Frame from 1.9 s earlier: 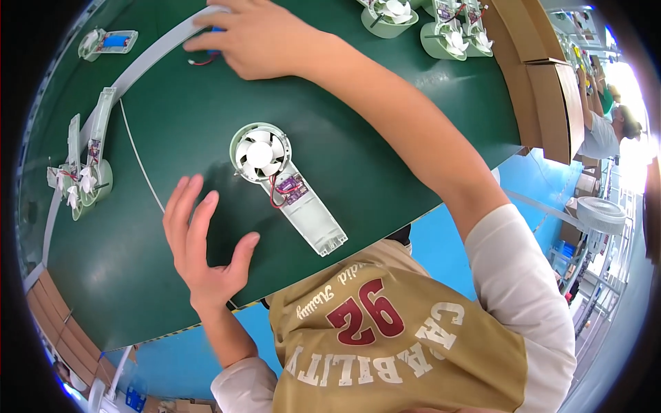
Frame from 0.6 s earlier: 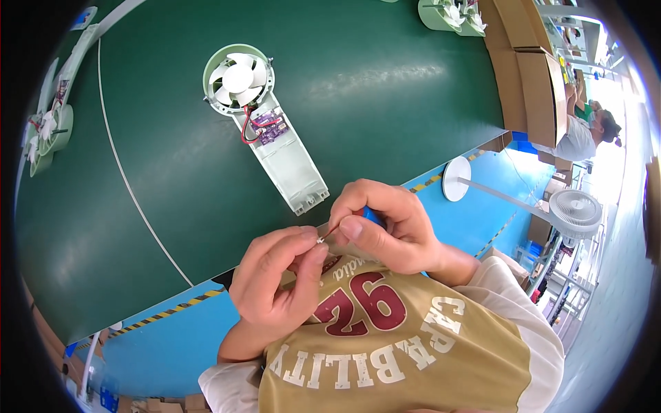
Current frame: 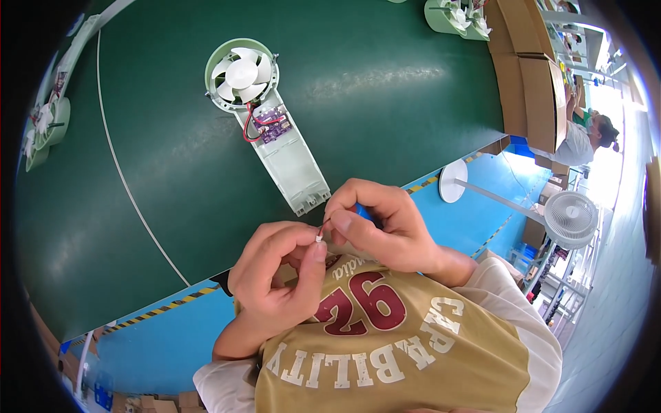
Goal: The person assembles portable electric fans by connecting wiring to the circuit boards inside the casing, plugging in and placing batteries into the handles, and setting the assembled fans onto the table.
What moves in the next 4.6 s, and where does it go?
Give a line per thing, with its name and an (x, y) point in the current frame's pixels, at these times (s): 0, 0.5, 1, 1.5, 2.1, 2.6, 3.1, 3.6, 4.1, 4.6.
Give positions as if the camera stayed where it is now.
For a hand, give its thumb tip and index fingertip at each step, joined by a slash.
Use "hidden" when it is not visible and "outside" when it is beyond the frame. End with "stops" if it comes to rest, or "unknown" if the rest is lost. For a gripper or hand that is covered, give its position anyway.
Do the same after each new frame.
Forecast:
blue battery with wire: (365, 214) (365, 221) (360, 217) (352, 113) (346, 117) (347, 126) (346, 139) (346, 153) (342, 171) (328, 178)
left hand: (313, 242)/(311, 232) (308, 236)/(303, 225) (293, 227)/(292, 216) (296, 167)/(272, 157) (286, 161)/(282, 169) (287, 159)/(283, 170) (282, 165)/(280, 174) (283, 164)/(285, 168) (287, 165)/(294, 153) (286, 170)/(289, 145)
right hand: (341, 216)/(332, 227) (331, 232)/(325, 223) (317, 230)/(309, 217) (311, 124)/(308, 113) (309, 129)/(304, 119) (308, 128)/(305, 120) (326, 147)/(302, 131) (328, 171)/(315, 129) (355, 186)/(335, 171) (349, 197)/(345, 167)

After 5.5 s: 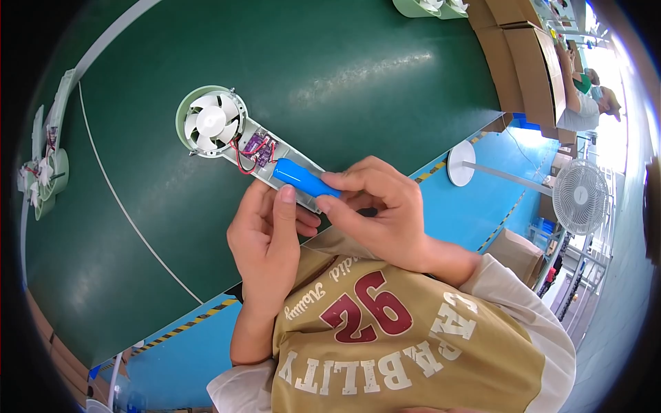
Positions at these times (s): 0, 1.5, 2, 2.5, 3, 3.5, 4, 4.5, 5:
pale green handheld fan casing: (254, 148) (253, 147) (249, 139) (249, 132) (261, 128) (262, 133) (234, 114) hidden hidden
blue battery with wire: (306, 181) (289, 162) (292, 168) (295, 172) (298, 177) (282, 152) (267, 127) outside hidden
left hand: (288, 188)/(289, 168) (243, 178)/(235, 163) (238, 160)/(235, 155) (241, 142)/(242, 151) (234, 139)/(208, 137) (224, 109)/(215, 86) (204, 99)/(203, 85) unknown
right hand: (325, 204)/(323, 178) (277, 168)/(271, 142) (271, 160)/(265, 155) (271, 154)/(270, 152) (259, 148)/(267, 114) (267, 159)/(262, 98) (252, 135)/(246, 74) (248, 91)/(249, 78) (245, 93)/(249, 85)

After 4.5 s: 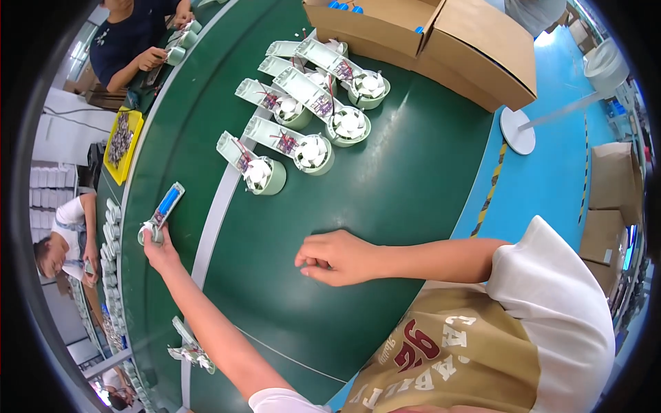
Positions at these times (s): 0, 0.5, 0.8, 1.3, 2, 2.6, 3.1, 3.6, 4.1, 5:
pale green handheld fan casing: (160, 215) (152, 233) stops
blue battery with wire: (168, 200) (158, 222) stops
pale green handheld fan casing: (249, 164) (249, 164) (242, 164) (308, 273) (330, 292) (344, 302) (344, 299) (341, 302) stops
left hand: (145, 228)/(149, 223) (203, 185)/(181, 186) (271, 169)/(236, 171) (315, 313)/(295, 289) (334, 311)/(319, 292) (331, 311)/(332, 300) (369, 328)/(345, 326) (378, 318)/(362, 322) (371, 319)/(358, 323) (367, 319)/(364, 319)
right hand: (308, 272)/(304, 263) (308, 272)/(307, 266) (310, 274)/(309, 268) (350, 261)/(337, 254) (368, 274)/(330, 268) (379, 313)/(360, 281) (387, 314)/(362, 279) (372, 309)/(363, 308) (369, 310)/(365, 309) (363, 314)/(362, 312)

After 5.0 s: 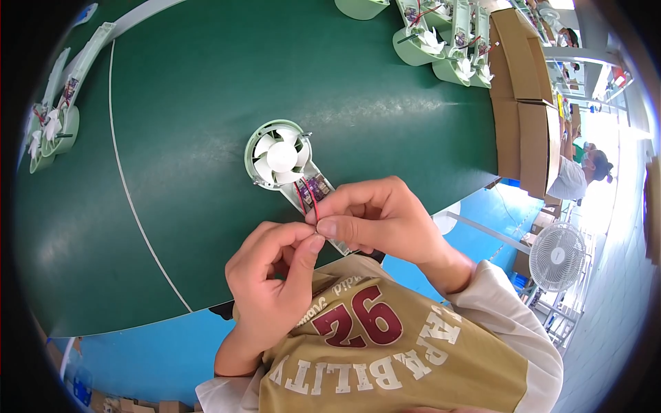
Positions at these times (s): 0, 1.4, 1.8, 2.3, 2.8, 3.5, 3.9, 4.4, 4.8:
pale green handheld fan casing: (309, 188) (308, 184) (307, 184) (309, 185) (285, 188) (288, 193) stops
left hand: (312, 238)/(308, 236) (314, 215)/(310, 209) (318, 217)/(310, 213) (318, 220)/(310, 215) (308, 221)/(301, 220) (299, 236)/(291, 230) (297, 241)/(293, 232) (295, 236)/(290, 228) (289, 235)/(287, 226)
right hand: (324, 226)/(316, 224) (330, 183)/(331, 179) (330, 186)/(326, 180) (341, 199)/(331, 185) (344, 209)/(319, 186) (321, 225)/(306, 220) (311, 229)/(300, 222) (303, 227)/(300, 222) (303, 224)/(300, 222)

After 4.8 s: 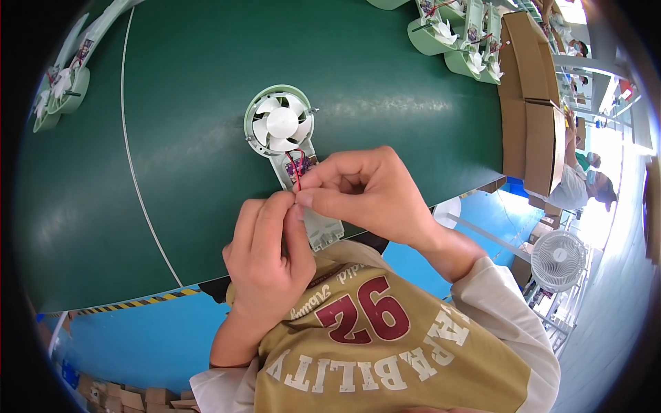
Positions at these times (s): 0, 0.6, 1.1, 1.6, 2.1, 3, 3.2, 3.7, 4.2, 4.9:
pale green handheld fan casing: (296, 165) (297, 168) (293, 175) (295, 171) (300, 161) (303, 168) (304, 162) (315, 157) stops
left hand: (293, 209)/(291, 198) (302, 208)/(284, 189) (301, 206)/(288, 193) (297, 203)/(286, 193) (304, 205)/(290, 188) (300, 199)/(279, 171) (310, 189)/(312, 170) (303, 161)/(304, 148) stops
right hand: (309, 197)/(305, 196) (294, 197)/(291, 189) (318, 184)/(310, 178) (333, 153)/(323, 154) (292, 192)/(289, 187) (337, 154)/(333, 149) (331, 165)/(323, 161) (323, 179)/(319, 174) (326, 164)/(326, 155) (334, 161)/(334, 163)

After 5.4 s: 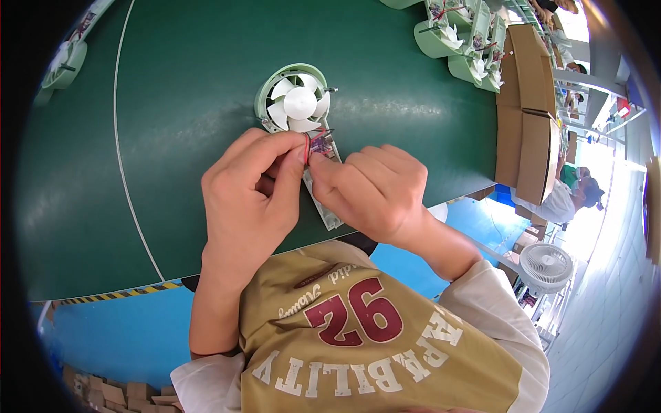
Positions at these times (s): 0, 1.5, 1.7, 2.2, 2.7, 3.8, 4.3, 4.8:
blue battery with wire: hidden (552, 82) (552, 82) hidden hidden (483, 286) (480, 286) (471, 287)
left hand: (298, 154)/(299, 141) (229, 155)/(234, 142) (225, 154)/(220, 139) (218, 147)/(215, 133) (209, 161)/(208, 141) (284, 228)/(283, 216) (299, 237)/(289, 237) (290, 230)/(282, 237)
right hand: (328, 161)/(329, 166) (525, 95)/(525, 85) (515, 87)/(510, 61) (505, 75)/(505, 71) (537, 81)/(539, 76) (333, 263)/(325, 235) (322, 259)/(315, 235) (329, 253)/(324, 245)

